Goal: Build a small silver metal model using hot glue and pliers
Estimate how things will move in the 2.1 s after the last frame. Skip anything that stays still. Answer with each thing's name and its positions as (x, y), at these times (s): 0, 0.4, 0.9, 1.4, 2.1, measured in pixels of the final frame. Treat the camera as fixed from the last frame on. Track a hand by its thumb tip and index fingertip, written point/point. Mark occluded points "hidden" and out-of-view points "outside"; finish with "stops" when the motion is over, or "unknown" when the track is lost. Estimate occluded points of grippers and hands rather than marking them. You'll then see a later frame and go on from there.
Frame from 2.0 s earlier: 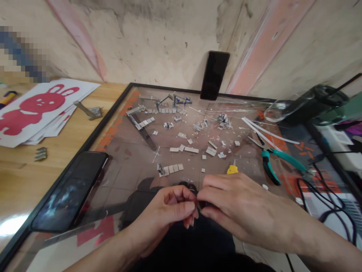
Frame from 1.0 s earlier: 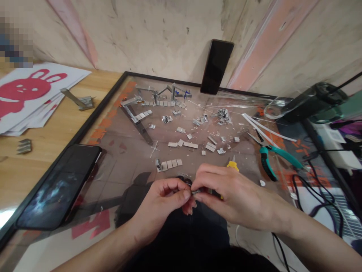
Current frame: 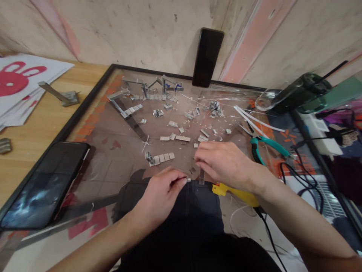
small silver staple piece: (188, 180) (188, 181) (183, 185) (186, 183) (188, 185)
left hand: (186, 178)/(189, 184) (188, 178)/(186, 192) (185, 178)/(184, 200) (186, 181)/(187, 199) (183, 192)/(191, 188)
right hand: (200, 164)/(201, 167) (191, 183)/(189, 185) (191, 182)/(190, 191) (190, 180)/(194, 190) (198, 163)/(200, 171)

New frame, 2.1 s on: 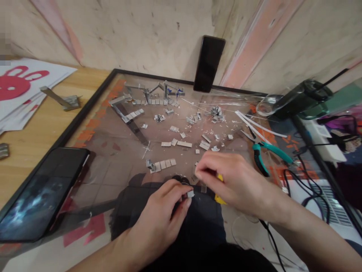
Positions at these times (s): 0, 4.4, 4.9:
right hand: (201, 171)/(203, 180) (232, 156)/(232, 163) (235, 154)/(232, 161)

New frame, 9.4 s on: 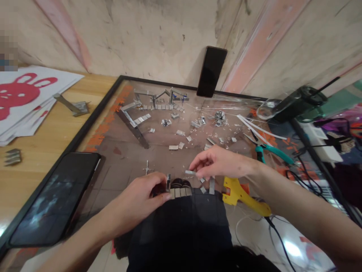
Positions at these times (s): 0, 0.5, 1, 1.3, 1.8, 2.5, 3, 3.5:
yellow hot glue gun: (240, 196) (240, 196) (240, 196) (240, 196) (239, 192) (257, 174) (229, 175) (221, 181)
segmented silver model base with upright post: (176, 191) (176, 196) (179, 197) (179, 198) (181, 198) (182, 195) stops
flat silver staple strip: (191, 173) (192, 161) (181, 171) (185, 171) stops
left hand: (170, 192)/(169, 193) (169, 195)/(168, 196) (172, 195)/(174, 195) (172, 195)/(174, 197) (175, 192)/(174, 196) (175, 191)/(176, 193) (178, 188)/(179, 185) (179, 190)/(179, 188)
right hand: (198, 175)/(190, 174) (198, 160)/(195, 162) (187, 171)/(188, 172) (220, 161)/(221, 160) (243, 199)/(234, 178) (270, 168)/(248, 173) (249, 175)/(240, 188) (241, 190)/(220, 153)

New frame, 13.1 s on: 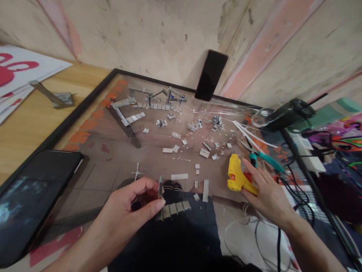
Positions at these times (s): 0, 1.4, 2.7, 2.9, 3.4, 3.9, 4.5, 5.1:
segmented silver model base with upright post: (170, 206) (162, 211) (163, 217) (163, 217) (165, 219) stops
long silver staple strip: (205, 190) hidden (192, 185) (189, 188) (185, 193) (183, 193) (183, 194) (178, 187)
left hand: (165, 196)/(161, 201) (164, 197)/(162, 199) (167, 204)/(167, 203) (167, 204)/(168, 201) (168, 208)/(171, 200) (169, 210)/(172, 202) (170, 211)/(172, 203) (164, 204)/(166, 195)
right hand: (242, 184)/(243, 158) (195, 184)/(198, 186) (199, 182)/(190, 182) (194, 192)/(186, 189) (192, 196)/(184, 192) (192, 195)/(182, 193) (191, 196)/(182, 193) (184, 194)/(177, 185)

